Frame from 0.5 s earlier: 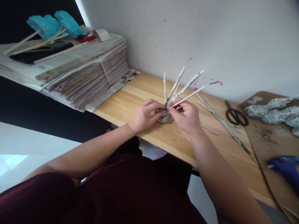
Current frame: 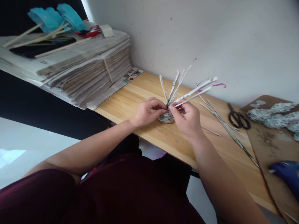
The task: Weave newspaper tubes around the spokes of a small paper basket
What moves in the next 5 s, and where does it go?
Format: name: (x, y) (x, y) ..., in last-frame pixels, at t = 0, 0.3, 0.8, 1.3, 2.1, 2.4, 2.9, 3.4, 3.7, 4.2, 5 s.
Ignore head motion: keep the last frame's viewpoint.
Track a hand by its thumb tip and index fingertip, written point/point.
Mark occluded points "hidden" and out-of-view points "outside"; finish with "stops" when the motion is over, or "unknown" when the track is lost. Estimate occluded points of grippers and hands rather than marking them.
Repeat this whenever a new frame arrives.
left hand: (165, 110)/(166, 110) (164, 108)/(165, 108) (169, 104)/(166, 105) (166, 102)/(162, 105) (167, 104)/(165, 104) (165, 110)/(167, 109) (166, 109)/(169, 109) (169, 107)/(164, 112) (168, 107)/(165, 111) (168, 106)/(166, 109) (166, 110)/(166, 111)

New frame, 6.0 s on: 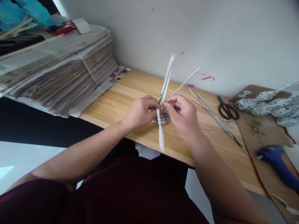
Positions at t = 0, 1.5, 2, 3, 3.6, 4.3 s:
small woven newspaper basket with spokes: (161, 114) (151, 112) (152, 114) (156, 118) stops
left hand: (162, 109)/(161, 111) (150, 109)/(148, 108) (152, 110)/(151, 110) (160, 112)/(158, 114) stops
right hand: (164, 104)/(165, 107) (161, 111)/(159, 110) (159, 113)/(151, 113) (159, 109)/(153, 106) (158, 110)/(159, 108) (159, 112)/(159, 110)

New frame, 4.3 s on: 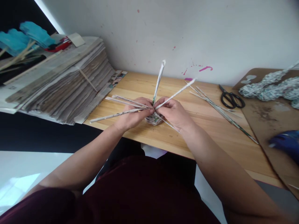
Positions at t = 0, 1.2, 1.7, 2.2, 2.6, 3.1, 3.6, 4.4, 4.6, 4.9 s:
left hand: (156, 111)/(153, 111) (156, 110)/(155, 111) (157, 111)/(155, 111) (157, 110)/(153, 112) (157, 109)/(153, 111) (156, 110)/(154, 110) (156, 113)/(154, 113) (160, 108)/(155, 106) (155, 98)/(145, 97) (152, 114)/(156, 105)
right hand: (155, 110)/(156, 107) (158, 105)/(159, 107) (158, 111)/(162, 107) (158, 112)/(158, 109) (157, 112)/(158, 108) (161, 113)/(161, 113) (162, 112)/(160, 110) (159, 114)/(157, 112) stops

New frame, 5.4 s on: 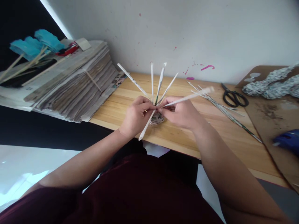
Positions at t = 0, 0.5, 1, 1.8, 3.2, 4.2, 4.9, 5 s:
right hand: (159, 111)/(158, 111) (158, 107)/(157, 109) (157, 107)/(158, 108) (156, 111)/(158, 109) (161, 105)/(164, 107) (160, 109)/(158, 109) stops

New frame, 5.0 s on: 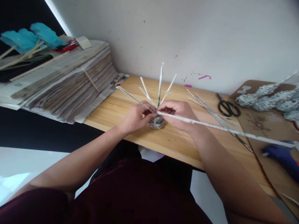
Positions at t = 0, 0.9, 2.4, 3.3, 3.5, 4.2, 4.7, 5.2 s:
left hand: (156, 114)/(156, 115) (159, 117)/(156, 116) (158, 111)/(154, 115) (153, 111)/(152, 111) (153, 110)/(153, 111) (157, 108)/(153, 111) stops
right hand: (160, 113)/(159, 114) (159, 112)/(162, 112) (162, 114)/(161, 113) (161, 116)/(157, 118) (161, 116)/(158, 119) (165, 111)/(162, 110) (176, 105)/(175, 93) (171, 104)/(172, 100)

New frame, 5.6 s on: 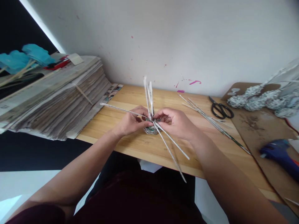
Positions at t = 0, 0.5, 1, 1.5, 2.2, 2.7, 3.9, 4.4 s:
left hand: (153, 123)/(151, 120) (153, 121)/(154, 121) (154, 122)/(152, 118) (152, 122)/(151, 121) (153, 119)/(152, 119) (155, 120)/(149, 117) (152, 115)/(148, 118) (154, 114)/(149, 116)
right hand: (157, 124)/(154, 119) (157, 121)/(155, 122) (154, 121)/(153, 120) (157, 120)/(156, 121) (155, 122)/(158, 123) (156, 121)/(158, 125) (152, 121)/(150, 120) (153, 119)/(151, 121)

